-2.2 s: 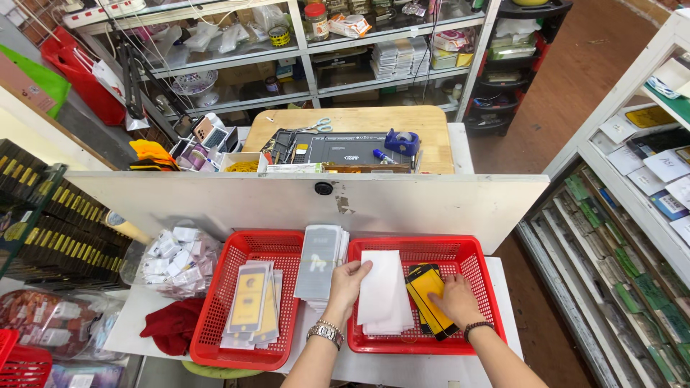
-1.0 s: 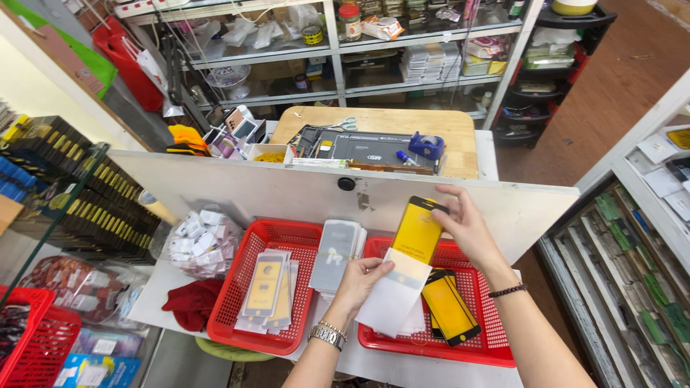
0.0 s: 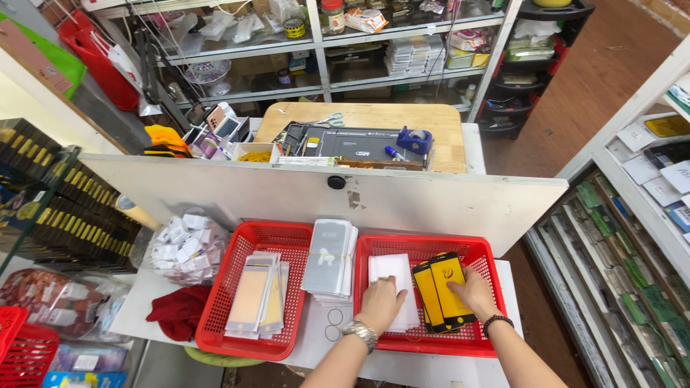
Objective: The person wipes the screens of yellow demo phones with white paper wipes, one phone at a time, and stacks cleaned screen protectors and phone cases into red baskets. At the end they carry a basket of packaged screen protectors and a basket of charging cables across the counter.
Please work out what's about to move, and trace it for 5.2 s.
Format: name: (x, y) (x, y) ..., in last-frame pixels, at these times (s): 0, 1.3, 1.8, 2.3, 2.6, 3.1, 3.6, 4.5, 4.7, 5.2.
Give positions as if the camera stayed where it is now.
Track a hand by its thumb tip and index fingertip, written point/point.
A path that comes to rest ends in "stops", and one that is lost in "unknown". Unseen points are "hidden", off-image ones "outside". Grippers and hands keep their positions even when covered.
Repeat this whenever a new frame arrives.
yellow screen protector: (452, 287) (427, 288) (432, 213) (396, 232) (353, 288) (261, 293) stops
white translucent sleeve: (391, 289) (393, 281) (394, 290) (381, 286) (352, 290) (261, 295) stops
yellow screen protector: hidden hidden hidden hidden hidden (443, 293) (433, 294) (436, 216) (424, 212) (400, 221)
white translucent sleeve: hidden hidden hidden hidden hidden (396, 297) (390, 283) (393, 280) (389, 279) (386, 281)
left hand: (407, 291)/(394, 280) (387, 258)/(394, 259) (394, 260)/(393, 258) (383, 254)/(388, 258) (354, 239)/(358, 245) (301, 241)/(288, 230) (382, 266)/(381, 267) (390, 267)/(389, 267) (383, 263)/(387, 265) (378, 266)/(382, 265)
right hand: (444, 280)/(455, 270) (423, 279)/(421, 269) (442, 216)/(442, 198) (410, 217)/(407, 200) (376, 230)/(365, 228) (400, 301)/(415, 296) (423, 287)/(440, 270) (432, 228)/(425, 217) (427, 225)/(420, 214) (402, 226)/(395, 211)

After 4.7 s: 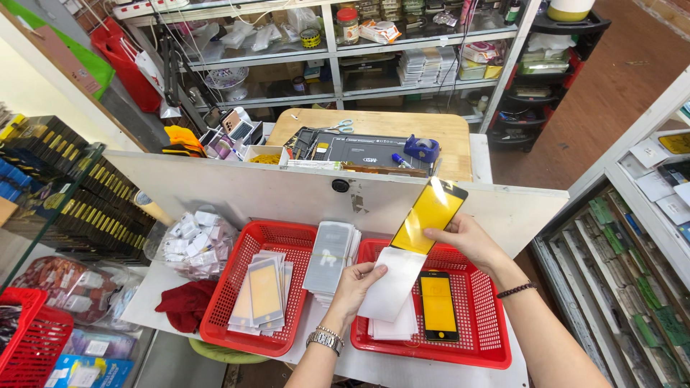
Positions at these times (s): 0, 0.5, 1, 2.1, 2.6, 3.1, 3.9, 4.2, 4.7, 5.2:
yellow screen protector: (428, 219) (403, 227) (339, 275) (304, 288) hidden hidden hidden hidden hidden hidden
white translucent sleeve: (390, 285) (388, 286) (339, 277) (302, 290) hidden hidden hidden hidden hidden hidden
stack of sleeved screen protectors: (260, 294) (260, 294) (260, 294) (288, 299) (288, 264) (269, 267) (259, 269) (254, 291) (284, 331) (294, 315)
rubber band: (332, 335) (332, 335) (332, 335) (332, 335) (332, 335) (332, 335) (344, 336) (348, 336) (317, 310) (340, 262)
left hand: (385, 268)/(389, 270) (380, 270)/(384, 270) (323, 251)/(331, 251) (299, 292)/(283, 291) (288, 279)/(286, 257) (298, 287)/(295, 263) (268, 272)/(273, 262) (253, 285)/(272, 279) (280, 320)/(300, 314) (297, 302)/(307, 292)
right hand: (430, 232)/(424, 221) (405, 232)/(398, 217) (345, 259)/(345, 224) (291, 296)/(298, 299) (298, 286)/(316, 269) (284, 269)/(294, 243) (301, 284)/(308, 272) (352, 329)/(365, 323) (319, 311)/(327, 308) (362, 239)/(344, 253)

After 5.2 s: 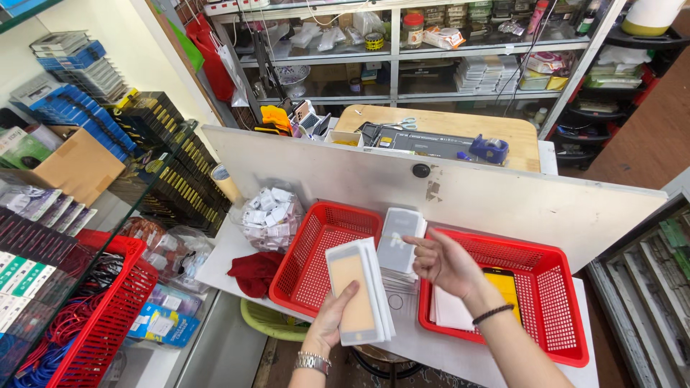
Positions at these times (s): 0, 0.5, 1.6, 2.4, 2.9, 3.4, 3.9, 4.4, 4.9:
stack of sleeved screen protectors: (359, 292) (372, 256) (398, 231) stops
rubber band: (414, 244) (384, 252) (397, 230) stops
stack of yellow screen protectors: (502, 293) (502, 293) (496, 307) (494, 280) (469, 297) (467, 285) (498, 306) stops
yellow screen protector: hidden hidden hidden hidden hidden hidden hidden (488, 301) (496, 218)
white translucent sleeve: hidden hidden hidden hidden hidden hidden (430, 302) (443, 297) (452, 285)
left hand: (356, 284)/(361, 278) (378, 251)/(375, 244) (456, 295)/(450, 286) (470, 302)/(479, 293) (448, 305)/(458, 320) (448, 296)/(462, 306) (447, 294)/(421, 274) (450, 280)/(446, 279) (458, 270)/(454, 265)
right hand: (426, 229)/(407, 242) (403, 251)/(404, 245) (474, 307)/(517, 303) (479, 277)/(486, 265) (470, 272)/(473, 274) (486, 298)/(490, 292) (484, 297)/(485, 300) (498, 281)/(500, 279) (523, 214)/(529, 197)

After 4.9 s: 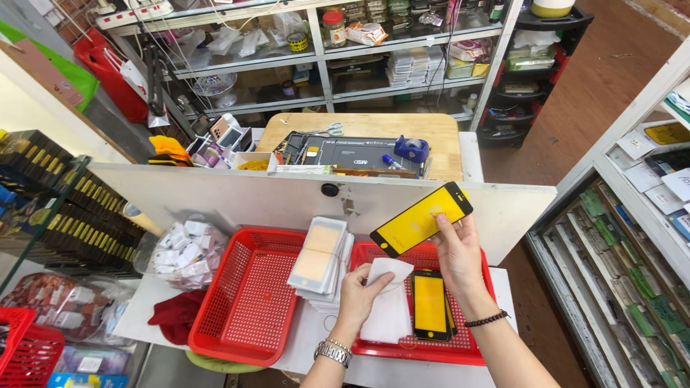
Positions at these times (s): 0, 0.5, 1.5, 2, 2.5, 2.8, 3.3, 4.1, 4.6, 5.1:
yellow screen protector: (422, 220) (387, 234) (262, 308) stops
white translucent sleeve: (386, 295) (354, 301) (262, 309) stops
yellow screen protector: hidden hidden (437, 298) (429, 304) (438, 269) (426, 236) (409, 229) (288, 299) (250, 301) (250, 301)
white translucent sleeve: hidden hidden (396, 300) (389, 295) (386, 298) (385, 296) (368, 287) (287, 300) (250, 302) (250, 302)
white translucent sleeve: hidden hidden hidden hidden hidden hidden hidden hidden (407, 297) (380, 301)
left hand: (391, 278)/(389, 272) (364, 280)/(370, 279) (305, 264)/(296, 251) (384, 277)/(386, 280) (382, 283)/(382, 286) (386, 282)/(385, 284) (365, 275)/(368, 278) (287, 268)/(291, 268) (360, 281)/(362, 263) (380, 282)/(378, 281)
right hand: (441, 216)/(447, 197) (403, 226)/(406, 205) (402, 303)/(415, 302) (416, 295)/(433, 293) (447, 264)/(454, 258) (442, 239)/(449, 225) (425, 235)/(430, 217) (371, 268)/(380, 260) (415, 293)/(421, 295) (428, 302)/(458, 289)

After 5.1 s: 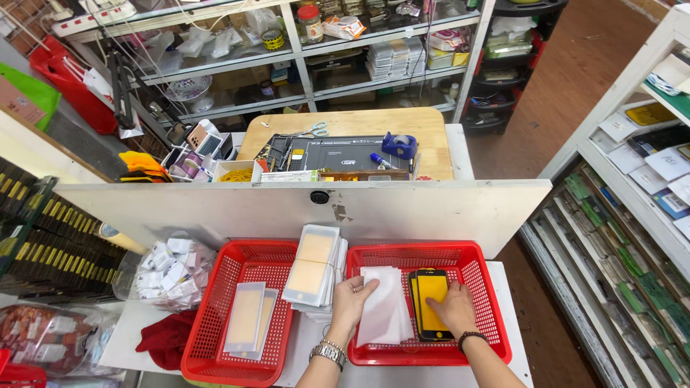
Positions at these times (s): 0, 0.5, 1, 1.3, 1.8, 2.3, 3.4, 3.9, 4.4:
yellow screen protector: hidden (424, 229) (402, 236) (390, 255) (355, 318) (247, 323) stops
white translucent sleeve: (379, 304) (382, 297) (373, 295) (368, 312) (351, 327) (247, 324) stops
yellow screen protector: (433, 302) (457, 224) (442, 234) (430, 247) (394, 288) (418, 293) (414, 295) (441, 217) (428, 223)
left hand: (377, 282)/(375, 281) (384, 283)/(377, 285) (378, 275)/(379, 272) (376, 276)/(379, 276) (363, 276)/(369, 271) (247, 264)/(216, 256) (400, 307)/(394, 284) (387, 274)/(388, 270) (385, 276)/(385, 277)
right hand: (426, 298)/(454, 282) (469, 226)/(467, 213) (453, 232)/(450, 220) (438, 242)/(432, 227) (393, 266)/(384, 243) (418, 278)/(420, 270) (409, 283)/(401, 283) (457, 224)/(466, 197) (443, 227)/(450, 202)

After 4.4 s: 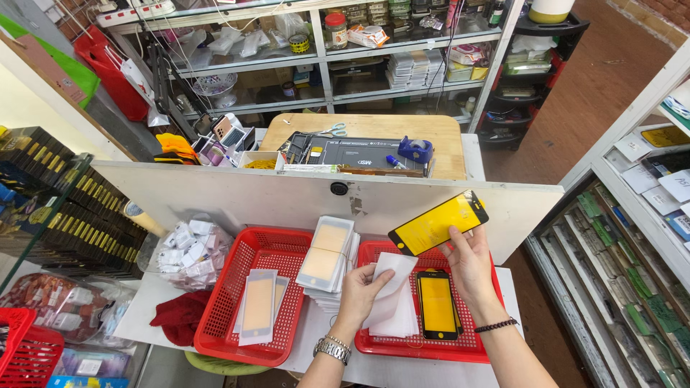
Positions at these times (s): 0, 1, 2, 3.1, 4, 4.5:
yellow screen protector: (439, 224) (401, 223) (262, 308) (262, 308) (262, 308) hidden
white translucent sleeve: (387, 289) (372, 297) (262, 310) (262, 310) (262, 310) hidden
yellow screen protector: hidden hidden (441, 298) (459, 228) (370, 300) (257, 315)
white translucent sleeve: hidden hidden (404, 296) (397, 293) (370, 303) (257, 316)
left hand: (393, 274)/(392, 275) (369, 268)/(377, 269) (291, 261)/(278, 247) (398, 283)/(393, 280) (363, 263)/(367, 264) (272, 265)/(247, 250)
right hand: (454, 229)/(462, 207) (409, 222)/(406, 202) (411, 298)/(424, 291) (469, 238)/(471, 224) (393, 235)/(381, 239) (401, 302)/(419, 295)

